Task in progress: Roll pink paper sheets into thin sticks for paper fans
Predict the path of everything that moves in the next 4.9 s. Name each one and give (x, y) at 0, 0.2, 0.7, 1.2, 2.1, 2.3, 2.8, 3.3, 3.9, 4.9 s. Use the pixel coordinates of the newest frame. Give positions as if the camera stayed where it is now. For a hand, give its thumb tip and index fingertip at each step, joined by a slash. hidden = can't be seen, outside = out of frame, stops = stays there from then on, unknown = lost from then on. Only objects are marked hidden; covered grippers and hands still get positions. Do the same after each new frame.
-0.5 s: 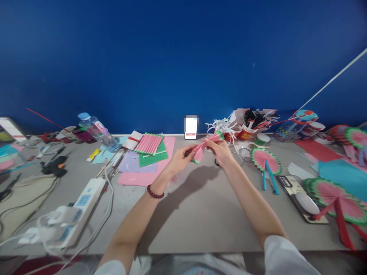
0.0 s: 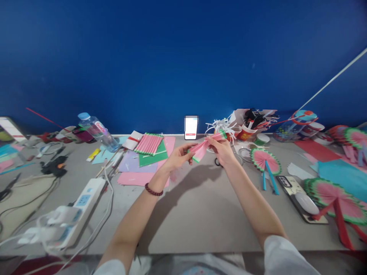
pleated pink paper with green edges: (206, 144) (204, 145) (199, 150) (198, 149) (202, 148) (202, 147) (203, 146) (204, 146) (205, 148) (200, 147)
left hand: (197, 152)/(199, 145) (196, 151)/(199, 147) (200, 152)/(199, 160) (199, 151)/(198, 159) (200, 155)/(199, 163) (199, 155)/(199, 163) (202, 157)/(202, 162) (204, 158)/(205, 156) (205, 161)/(207, 156) (192, 156)/(194, 153)
right hand: (207, 138)/(206, 139) (204, 140)/(204, 143) (197, 146)/(198, 149) (195, 148)/(195, 149) (198, 145)/(201, 148) (198, 145)/(202, 149) (199, 144)/(203, 147) (200, 143)/(203, 145) (201, 143)/(205, 147) (212, 135)/(207, 139)

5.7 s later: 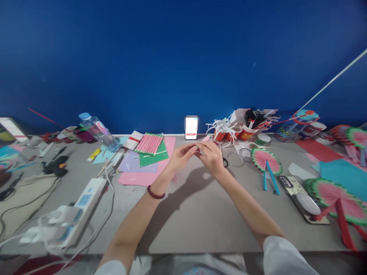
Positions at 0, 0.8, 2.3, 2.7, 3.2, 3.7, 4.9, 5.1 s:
pleated pink paper with green edges: (198, 148) (195, 145) (195, 146) (193, 149) (193, 153) (195, 156) stops
left hand: (196, 148)/(199, 145) (185, 150)/(187, 147) (192, 151)/(193, 146) (194, 151)/(194, 148) (194, 151)/(193, 150) (196, 152)/(198, 150) (197, 160)/(197, 161) (197, 158)/(199, 154)
right hand: (195, 150)/(193, 144) (207, 138)/(206, 135) (200, 146)/(199, 142) (196, 150)/(192, 145) (195, 153)/(195, 151) (195, 149)/(196, 146) (204, 141)/(204, 141) (202, 143)/(202, 142)

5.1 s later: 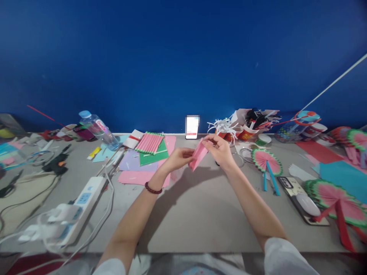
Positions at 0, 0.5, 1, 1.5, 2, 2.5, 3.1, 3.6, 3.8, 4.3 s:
pleated pink paper with green edges: (198, 154) (192, 153) (195, 154) (195, 155) (199, 160) (195, 159) (195, 151) (194, 151) (192, 151) (189, 158)
left hand: (199, 158)/(200, 154) (192, 147)/(193, 145) (195, 150)/(196, 150) (196, 151)/(198, 150) (195, 150)/(197, 149) (200, 152)/(198, 148) (196, 149)/(196, 148) (196, 149)/(193, 148) (196, 149)/(192, 148) (199, 150)/(198, 149)
right hand: (203, 143)/(203, 142) (200, 146)/(197, 145) (199, 153)/(201, 150) (198, 153)/(202, 148) (198, 150)/(202, 149) (198, 149)/(203, 149) (197, 152)/(197, 145) (197, 154)/(197, 148) (197, 154)/(196, 148) (198, 146)/(195, 142)

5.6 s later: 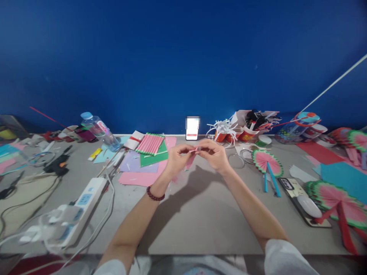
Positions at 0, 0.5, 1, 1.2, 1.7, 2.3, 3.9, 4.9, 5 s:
pleated pink paper with green edges: (192, 157) (193, 160) (193, 157) (193, 156) (192, 155) (190, 151) (184, 148) (184, 152) (184, 152)
left hand: (196, 150)/(195, 152) (194, 147)/(190, 145) (191, 145)/(187, 145) (190, 144)/(188, 145) (192, 147)/(188, 147) (188, 144)/(184, 145) (185, 141)/(184, 146) (175, 139)/(175, 142) (176, 140)/(176, 142)
right hand: (196, 152)/(195, 148) (193, 154)/(191, 145) (192, 154)/(189, 153) (192, 154)/(190, 154) (192, 155)/(189, 152) stops

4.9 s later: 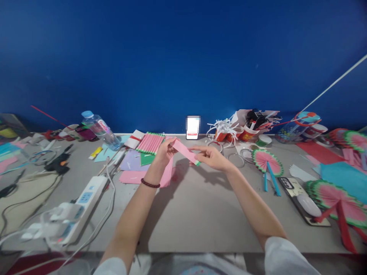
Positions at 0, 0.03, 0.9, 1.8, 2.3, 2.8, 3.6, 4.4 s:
pleated pink paper with green edges: (185, 151) (185, 151) (195, 152) (195, 151) (194, 151) (185, 148) (193, 150) (192, 158)
left hand: (176, 138)/(176, 141) (176, 139)/(177, 141) (197, 156)/(198, 148) (197, 153)/(199, 150) (192, 148)/(190, 147) (175, 134)/(172, 138) (181, 154)/(182, 152) (196, 155)/(197, 155)
right hand: (194, 157)/(187, 151) (194, 157)/(187, 151) (197, 153)/(190, 153) (199, 150)/(195, 151) (193, 154)/(191, 151) (193, 154)/(194, 155) (204, 143)/(204, 142) (198, 149)/(197, 142)

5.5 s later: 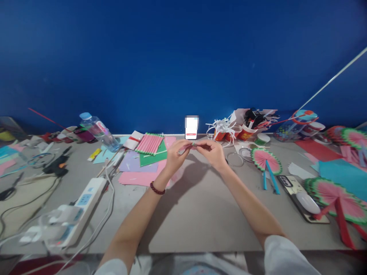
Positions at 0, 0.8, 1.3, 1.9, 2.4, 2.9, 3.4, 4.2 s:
pleated pink paper with green edges: (190, 147) (190, 147) (190, 147) (187, 143) (187, 143) (188, 148) (187, 151) (195, 153)
left hand: (191, 147)/(193, 144) (189, 147)/(192, 145) (190, 148)/(191, 145) (190, 148)/(190, 148) (190, 148)/(190, 149) (191, 149)/(188, 151) (193, 150)/(190, 152) (200, 155)/(195, 158)

